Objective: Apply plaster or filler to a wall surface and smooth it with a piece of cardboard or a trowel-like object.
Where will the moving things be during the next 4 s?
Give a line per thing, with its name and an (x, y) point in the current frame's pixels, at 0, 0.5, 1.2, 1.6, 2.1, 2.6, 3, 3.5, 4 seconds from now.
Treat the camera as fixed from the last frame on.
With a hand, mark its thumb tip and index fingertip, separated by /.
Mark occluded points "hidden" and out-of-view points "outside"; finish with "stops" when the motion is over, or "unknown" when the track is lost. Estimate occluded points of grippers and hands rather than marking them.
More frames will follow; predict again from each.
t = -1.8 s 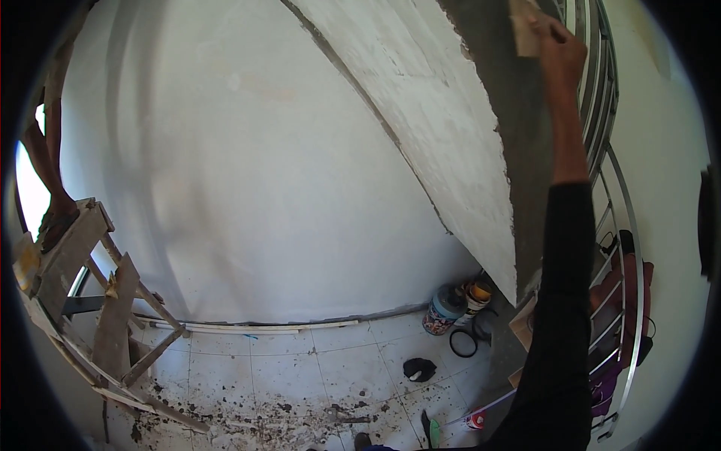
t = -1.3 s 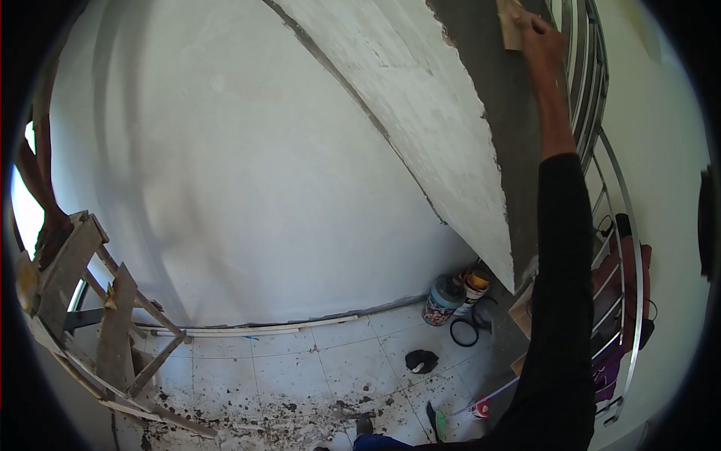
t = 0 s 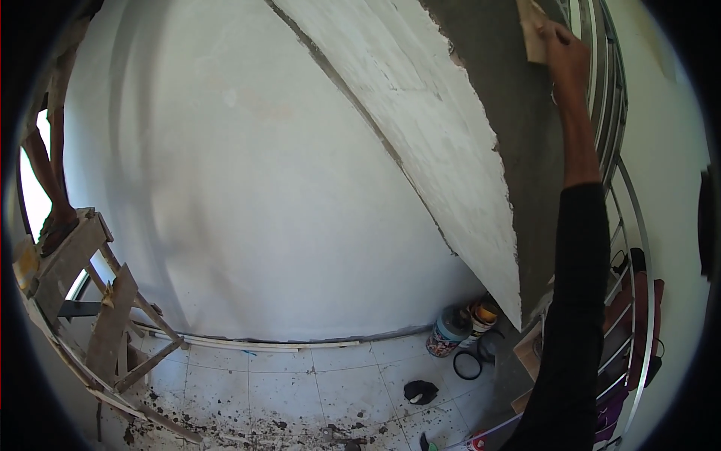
folded brown cardboard pad: (532, 30) (472, 56) (453, 16) (479, 6) (443, 10) outside outside outside outside
right hand: (534, 25)/(535, 26) (502, 44)/(503, 37) outside outside outside outside outside outside outside

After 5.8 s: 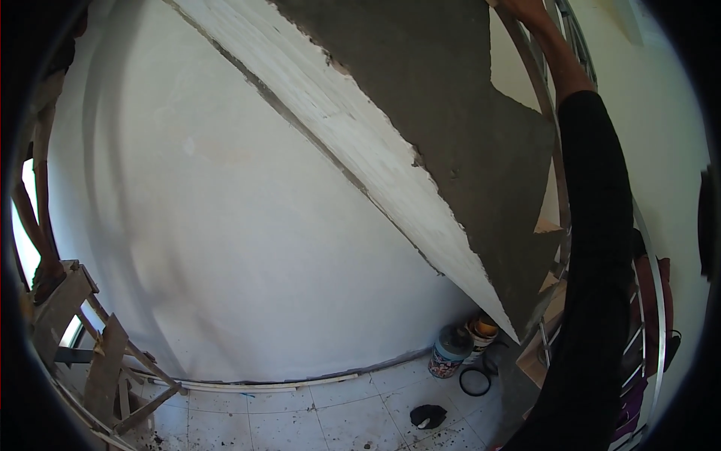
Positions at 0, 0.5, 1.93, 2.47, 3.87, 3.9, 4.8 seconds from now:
folded brown cardboard pad: (493, 3) (498, 4) outside (466, 6) (424, 91) (444, 103) hidden
right hand: outside outside outside (476, 3)/outside (453, 66)/(458, 77) (472, 87)/(478, 95) (461, 11)/(464, 7)

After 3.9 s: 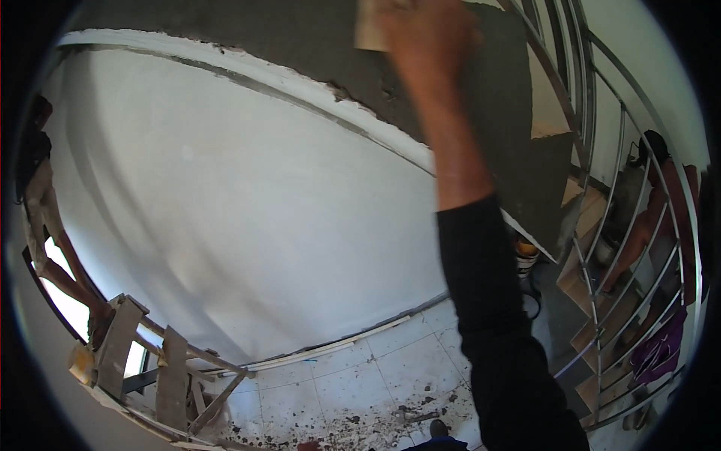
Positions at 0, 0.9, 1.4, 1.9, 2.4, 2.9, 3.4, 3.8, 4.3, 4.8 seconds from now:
folded brown cardboard pad: (374, 24) hidden hidden (499, 111) (423, 27) (450, 74) (408, 256) (500, 50) (430, 215) (482, 110)
left hand: (320, 438)/(320, 434) (329, 450)/(331, 450) (327, 443)/(326, 443) (348, 448)/(350, 448) (349, 446)/(347, 444) (334, 441)/(333, 440) (342, 444)/(345, 445) (335, 442)/(335, 442) (335, 446)/(336, 446) (339, 440)/(340, 439)
right hand: outside/(411, 2) outside outside (517, 111)/(511, 93) outside (475, 79)/(474, 67) (428, 244)/(424, 246) (489, 17)/(491, 11) (462, 209)/(458, 209) (508, 120)/(501, 110)

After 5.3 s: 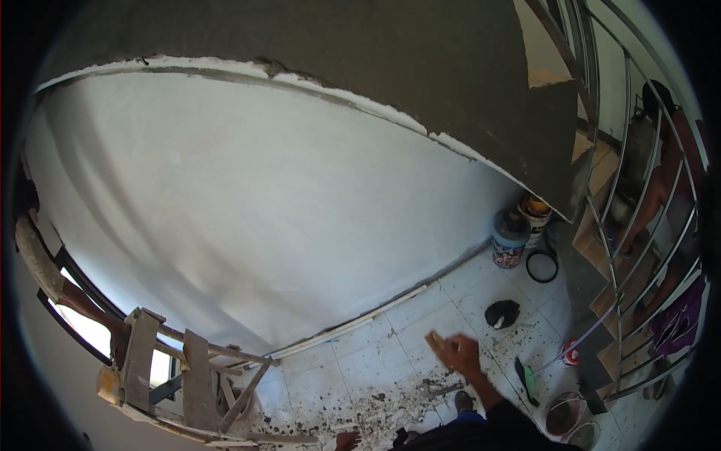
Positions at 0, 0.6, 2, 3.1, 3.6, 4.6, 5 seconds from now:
folded brown cardboard pad: (439, 348) (418, 379) (513, 347) (536, 287) (556, 211) (537, 201) (542, 198)
left hand: (355, 428)/(359, 427) (406, 369)/(412, 364) (381, 84)/(343, 19) (426, 440)/(428, 439) (411, 405)/(408, 403) (463, 400)/(459, 400) (459, 401)/(455, 400)
right hand: (442, 342)/(446, 346) (422, 376)/(425, 374) (514, 341)/(517, 341) (540, 285)/(536, 286) (558, 214)/(559, 214) (543, 209)/(548, 199) (549, 209)/(555, 199)

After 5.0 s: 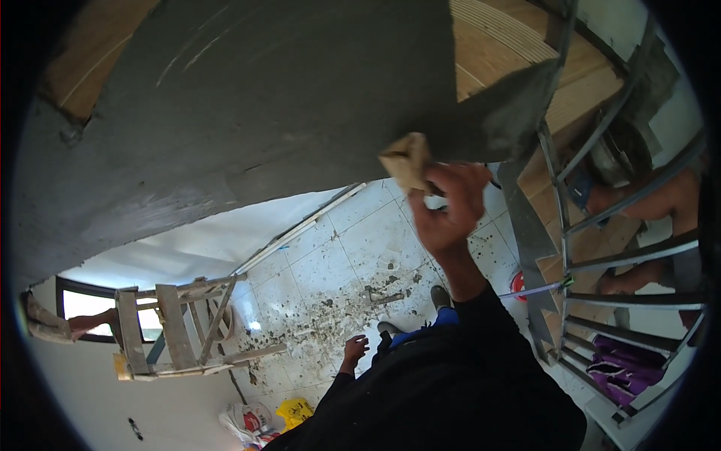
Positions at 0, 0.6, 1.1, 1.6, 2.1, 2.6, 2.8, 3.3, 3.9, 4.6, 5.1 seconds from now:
folded brown cardboard pad: (407, 162) (445, 139) (446, 140) (514, 150) (488, 166) (474, 159) (480, 148) (492, 143) (490, 144) (475, 137) (491, 138)
left hand: (368, 338)/(367, 334) (356, 335)/(357, 331) (357, 335)/(357, 331) (359, 333)/(358, 328) (356, 336)/(355, 333) (349, 335)/(348, 331) (352, 335)/(353, 332) (359, 326)/(359, 321) (365, 332)/(365, 329) stops
right hand: (426, 181)/(437, 169) (458, 156)/(465, 141) (467, 146)/(476, 136) (503, 157)/(513, 148) (482, 178)/(491, 170) (469, 171)/(483, 160) (486, 161)/(497, 149) (480, 156)/(494, 145) (484, 152)/(494, 140) (471, 149)/(484, 134) (485, 144)/(496, 131)

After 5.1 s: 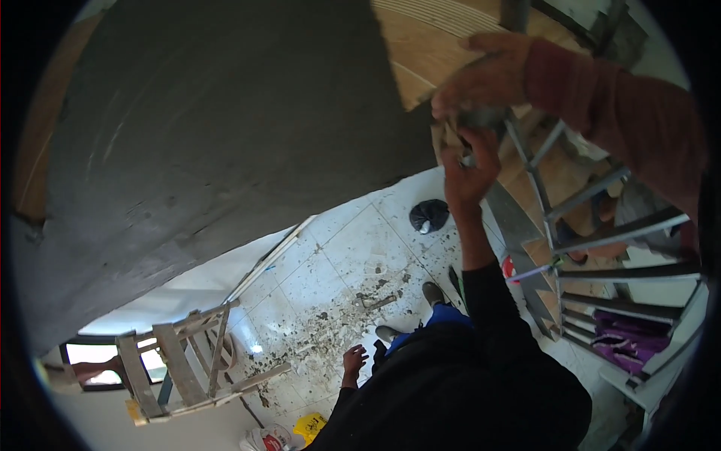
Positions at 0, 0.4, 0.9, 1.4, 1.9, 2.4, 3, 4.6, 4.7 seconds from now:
folded brown cardboard pad: (446, 138) (445, 134) (425, 124) (427, 122) (420, 134) (421, 139) (410, 151) (348, 181) (394, 171)
left hand: (362, 347)/(362, 344) (364, 349)/(364, 346) (364, 350)/(364, 347) (363, 352)/(363, 349) (365, 352)/(365, 349) (371, 355)/(370, 352) (371, 357)/(370, 354) (358, 361)/(358, 358) (357, 355)/(357, 352)
right hand: (441, 145)/(451, 130) (445, 141)/(457, 125) (446, 123)/(455, 107) (441, 120)/(454, 104) (423, 142)/(428, 129) (423, 150)/(423, 138) (417, 154)/(428, 137) (362, 193)/(368, 176) (398, 173)/(413, 159)

